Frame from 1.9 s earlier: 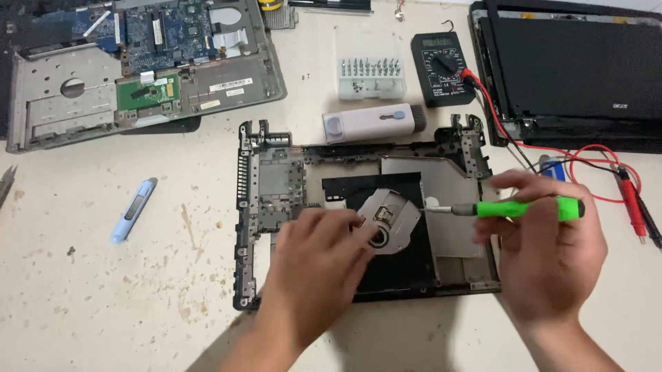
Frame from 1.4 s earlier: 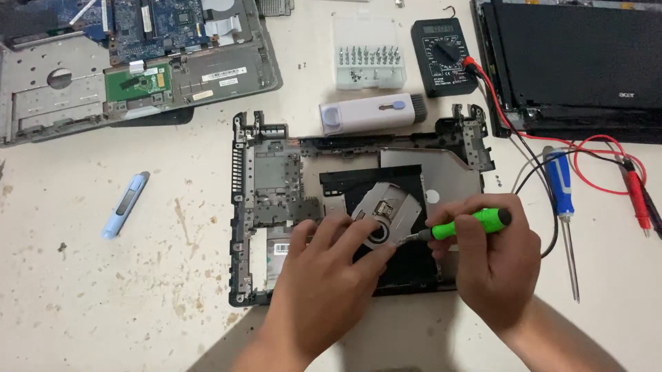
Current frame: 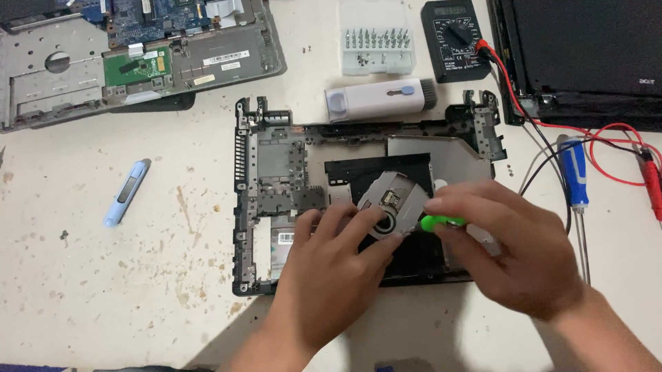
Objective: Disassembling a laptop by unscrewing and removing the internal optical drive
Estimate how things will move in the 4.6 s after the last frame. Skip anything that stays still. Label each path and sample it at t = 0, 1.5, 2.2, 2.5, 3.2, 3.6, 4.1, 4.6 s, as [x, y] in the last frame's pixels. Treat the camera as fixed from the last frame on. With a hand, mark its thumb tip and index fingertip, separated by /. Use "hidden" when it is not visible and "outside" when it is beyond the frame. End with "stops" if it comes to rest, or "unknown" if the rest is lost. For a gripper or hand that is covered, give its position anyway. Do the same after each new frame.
green precision screwdriver: [439, 223] [403, 243] [405, 259] [408, 265] [411, 274] stops
small metal screwdriver bit: hidden hidden [492, 53] [381, 25] hidden hidden hidden hidden
left hand: [388, 253]/[399, 241] [401, 254]/[398, 250] [409, 261]/[394, 262] [413, 265]/[395, 266] [419, 271]/[393, 272] [426, 265]/[394, 277] [426, 263]/[397, 274] [430, 269]/[400, 275]
right hand: [442, 229]/[434, 204] [451, 213]/[449, 218] [507, 52]/[510, 47] [386, 12]/[384, 20] [383, 21]/[379, 24] [379, 23]/[367, 23] [360, 43]/[354, 46] [358, 34]/[355, 47]

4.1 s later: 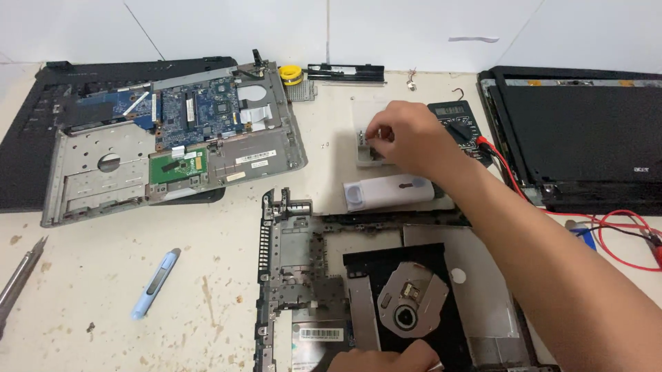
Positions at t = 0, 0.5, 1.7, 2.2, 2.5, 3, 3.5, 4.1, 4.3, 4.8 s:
green precision screwdriver: [434, 367] [436, 366] [447, 360] outside outside [512, 339] [492, 313] [493, 313] [493, 313] [473, 334]
small metal screwdriver bit: hidden [363, 134] [457, 352] outside outside [407, 348] [435, 335] [435, 334] [435, 334] [438, 339]
left hand: [454, 360]/[423, 369] [458, 366]/[426, 370] [452, 366]/[454, 358] outside outside outside/[443, 342] [411, 353]/[426, 345] stops
right hand: [374, 139]/[369, 141] [373, 132]/[370, 142] [470, 344]/[461, 350] outside outside [501, 347]/[505, 330] [478, 314]/[471, 309] [479, 311]/[473, 308] [477, 310]/[471, 307] [448, 340]/[493, 318]

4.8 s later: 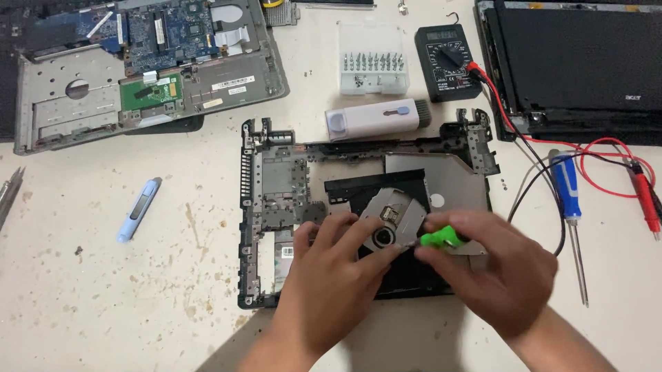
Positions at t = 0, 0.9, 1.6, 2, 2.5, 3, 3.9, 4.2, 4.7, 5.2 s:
green precision screwdriver: [441, 238] [436, 247] [425, 242] [437, 237] [442, 239] [433, 243] [417, 236] [423, 238] hidden hidden
right hand: [418, 248]/[459, 220] [436, 248]/[446, 239] [431, 249]/[436, 241] [449, 238]/[433, 218] [442, 240]/[458, 230] [436, 262]/[439, 242] [426, 220]/[461, 229] [422, 226]/[478, 237] [451, 247]/[431, 244] [498, 234]/[443, 244]

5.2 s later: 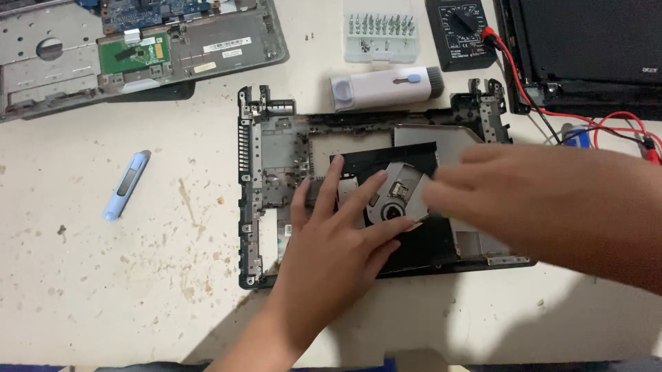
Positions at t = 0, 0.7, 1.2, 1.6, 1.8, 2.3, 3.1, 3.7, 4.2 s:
green precision screwdriver: hidden [379, 243] [414, 241] [414, 247] [414, 241] [378, 249] [382, 248] hidden hidden
small metal screwdriver bit: hidden [360, 177] hidden hidden hidden outside [348, 23] hidden hidden
left hand: [400, 242]/[410, 225] [379, 214]/[398, 232] [409, 239]/[431, 239] [411, 249]/[428, 245] [408, 245]/[413, 242] [431, 255]/[423, 240] [413, 239]/[412, 240] [413, 226]/[389, 254] [410, 224]/[383, 252]
right hand: [513, 208]/[456, 218] [436, 253]/[428, 242] [412, 252]/[404, 227] [424, 256]/[421, 236] [506, 187]/[490, 209] outside/[371, 1] [354, 18]/[354, 17] outside/[379, 10] outside/[408, 17]

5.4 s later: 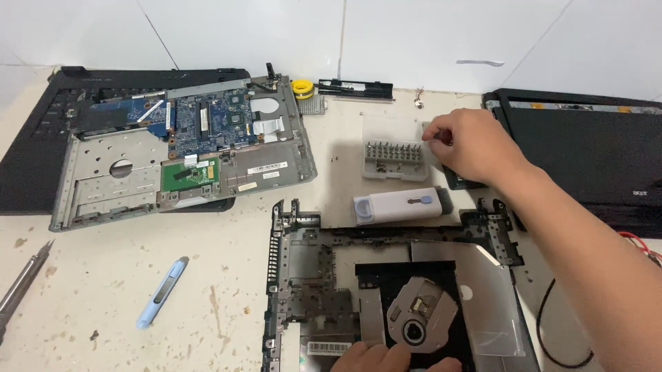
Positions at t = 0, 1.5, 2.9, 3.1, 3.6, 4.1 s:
green precision screwdriver: hidden outside [508, 346] [515, 332] [496, 331] [501, 317]
small metal screwdriver bit: [424, 142] outside [411, 370] [449, 344] [440, 350] [441, 346]
left hand: [456, 325]/[428, 341] outside outside/[446, 359] outside/[432, 359] stops
right hand: [435, 141]/[427, 142] [486, 371]/[470, 371] [533, 352]/[516, 315] [516, 326]/[521, 322] [489, 327]/[489, 320] [495, 309]/[497, 309]

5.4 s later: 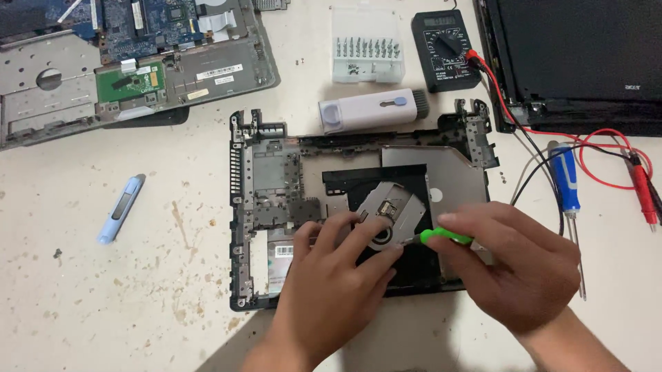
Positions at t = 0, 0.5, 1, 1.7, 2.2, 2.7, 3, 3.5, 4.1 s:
green precision screwdriver: [443, 238] [422, 242] [433, 242] [449, 233] [452, 228] [434, 242] [424, 246] [428, 244] [438, 239]
right hand: [434, 229]/[446, 220] [443, 251]/[426, 241] [434, 252]/[449, 235] [452, 233]/[468, 213] [460, 225]/[478, 207] [424, 259]/[445, 228] [428, 260]/[438, 246] [422, 274]/[435, 251] [444, 242]/[462, 232]

